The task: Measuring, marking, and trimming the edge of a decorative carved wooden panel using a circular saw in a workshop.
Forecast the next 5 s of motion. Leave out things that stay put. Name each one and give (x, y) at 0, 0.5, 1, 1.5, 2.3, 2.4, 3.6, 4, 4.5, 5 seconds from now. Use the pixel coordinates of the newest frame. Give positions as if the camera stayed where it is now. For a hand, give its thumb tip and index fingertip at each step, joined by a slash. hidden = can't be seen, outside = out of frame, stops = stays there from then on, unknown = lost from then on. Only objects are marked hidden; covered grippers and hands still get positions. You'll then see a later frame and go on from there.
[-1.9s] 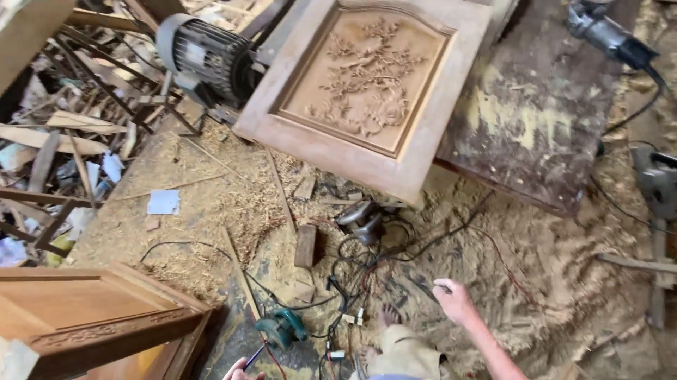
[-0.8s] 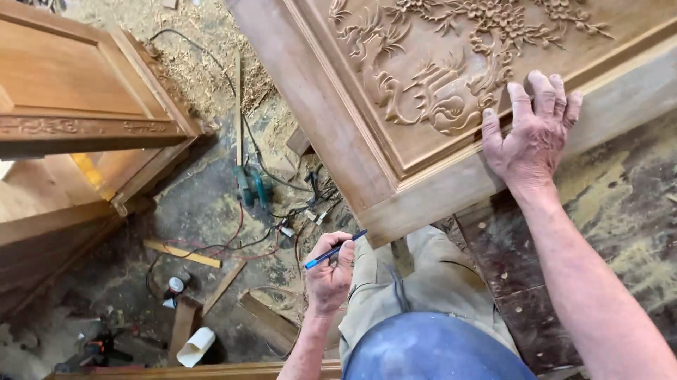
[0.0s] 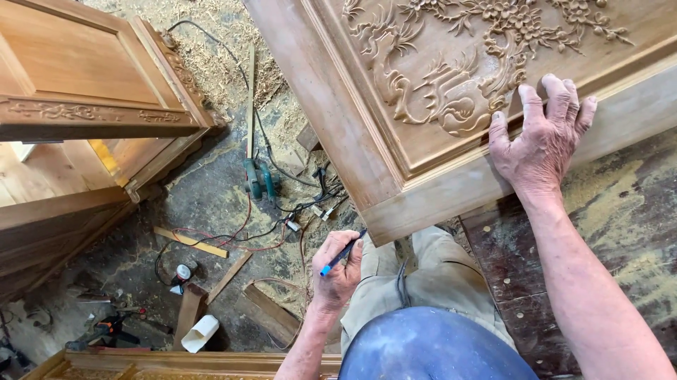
blue ballpoint pen: (342, 254) (364, 277) (363, 275) (327, 210) (328, 225) (328, 225) (326, 216) (316, 204) (296, 171) (275, 130)
left hand: (358, 242)/(357, 235) (377, 257)/(375, 252) (376, 258)/(376, 256) (345, 200)/(345, 203) (346, 214)/(349, 209) (346, 214)/(349, 209) (345, 200)/(344, 196) (335, 186)/(336, 184) (318, 158)/(321, 161) (298, 121)/(301, 125)
right hand: (496, 114)/(522, 89) (498, 115)/(523, 87) (499, 117)/(523, 88) (499, 114)/(522, 87) (497, 115)/(522, 87) (498, 115)/(522, 88) (496, 106)/(533, 65) (486, 63)/(544, 23) stops

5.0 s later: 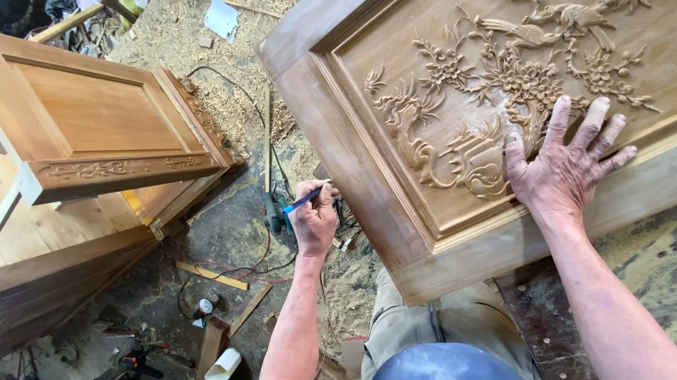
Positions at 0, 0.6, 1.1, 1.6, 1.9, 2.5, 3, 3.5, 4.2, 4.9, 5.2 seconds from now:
blue ballpoint pen: (306, 198) (309, 201) (292, 181) (287, 170) (285, 164) (266, 132) (255, 114) (241, 91) (219, 58) (233, 80) (232, 78)
left hand: (328, 189)/(331, 193) (328, 185)/(328, 187) (314, 169)/(316, 170) (310, 158)/(311, 159) (306, 151)/(308, 154) (288, 122)/(287, 123) (278, 106)/(276, 107) (266, 83)/(262, 84) (246, 51)/(243, 53) (256, 67)/(254, 71) (256, 67)/(254, 71)

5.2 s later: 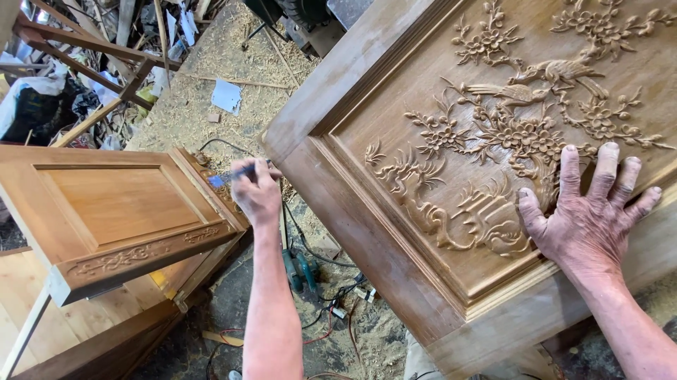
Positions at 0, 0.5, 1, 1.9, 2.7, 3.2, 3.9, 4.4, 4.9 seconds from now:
blue ballpoint pen: (237, 173) (257, 206) (327, 293) outside hidden hidden hidden outside outside
silver circular saw: hidden hidden hidden hidden (384, 327) (384, 247) outside outside outside
left hand: (257, 159)/(256, 163) (277, 186)/(282, 192) (348, 270)/(352, 274) outside outside (426, 248)/(429, 253) (379, 369)/(385, 367) outside outside
right hand: (523, 198)/(572, 151) (523, 198)/(573, 150) (526, 200)/(575, 151) outside (532, 316)/(527, 260) unknown

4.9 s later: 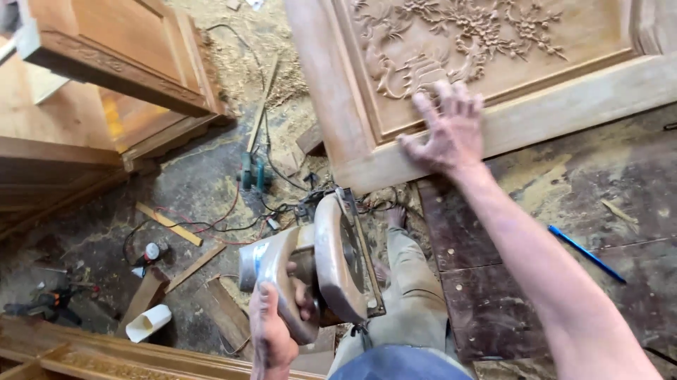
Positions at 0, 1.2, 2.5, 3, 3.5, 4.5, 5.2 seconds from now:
silver circular saw: (307, 264) (320, 235) (322, 227) (327, 227) (326, 226) (312, 220) (308, 216)
left hand: (266, 286)/(296, 267) (278, 285)/(297, 274) (303, 282)/(299, 278) (304, 280)/(300, 274) (301, 273)/(298, 270) (300, 264)/(297, 260) (299, 260)/(295, 255)
right hand: (399, 138)/(418, 98) (351, 184)/(364, 130) (350, 180)/(364, 131) (350, 178)/(365, 130) (350, 175)/(365, 132) stops

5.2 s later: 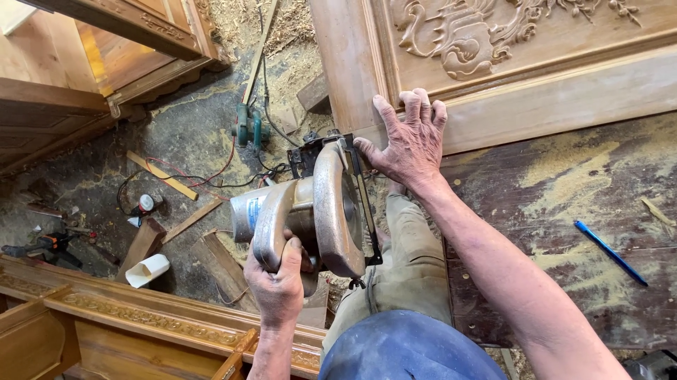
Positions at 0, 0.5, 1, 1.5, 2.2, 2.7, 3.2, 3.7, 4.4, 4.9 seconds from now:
silver circular saw: (307, 211) (304, 209) (302, 203) (301, 197) (299, 193) (297, 185) (296, 181) (292, 175) (289, 170) (288, 167)
left hand: (294, 241)/(290, 235) (293, 236)/(288, 229) (291, 229)/(286, 223) (289, 225)/(284, 220) (287, 221)/(282, 214) (283, 212)/(279, 207) (278, 202)/(276, 202) (276, 198)/(273, 197) (277, 191)/(271, 189) (277, 186)/(270, 185)
right hand: (357, 143)/(377, 100) (355, 144)/(376, 101) (358, 144)/(375, 100) (385, 180)/(375, 109) (398, 127)/(383, 106) (398, 128)/(383, 106) (408, 149)/(382, 109) stops

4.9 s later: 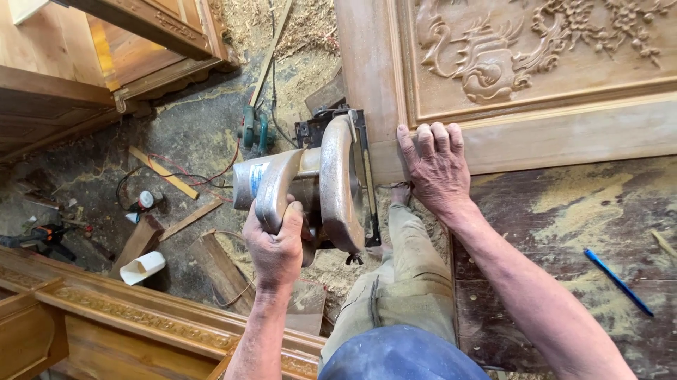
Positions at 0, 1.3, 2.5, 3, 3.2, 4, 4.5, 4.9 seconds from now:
silver circular saw: (309, 183) (300, 173) (296, 165) (295, 160) (296, 158) (295, 152) (295, 145) (294, 142)
left hand: (297, 202)/(289, 200) (299, 191)/(290, 189) (293, 177)/(285, 176) (293, 172)/(284, 170) (292, 170)/(284, 169) (290, 163)/(282, 162) (289, 157)/(282, 157) (288, 152)/(281, 152)

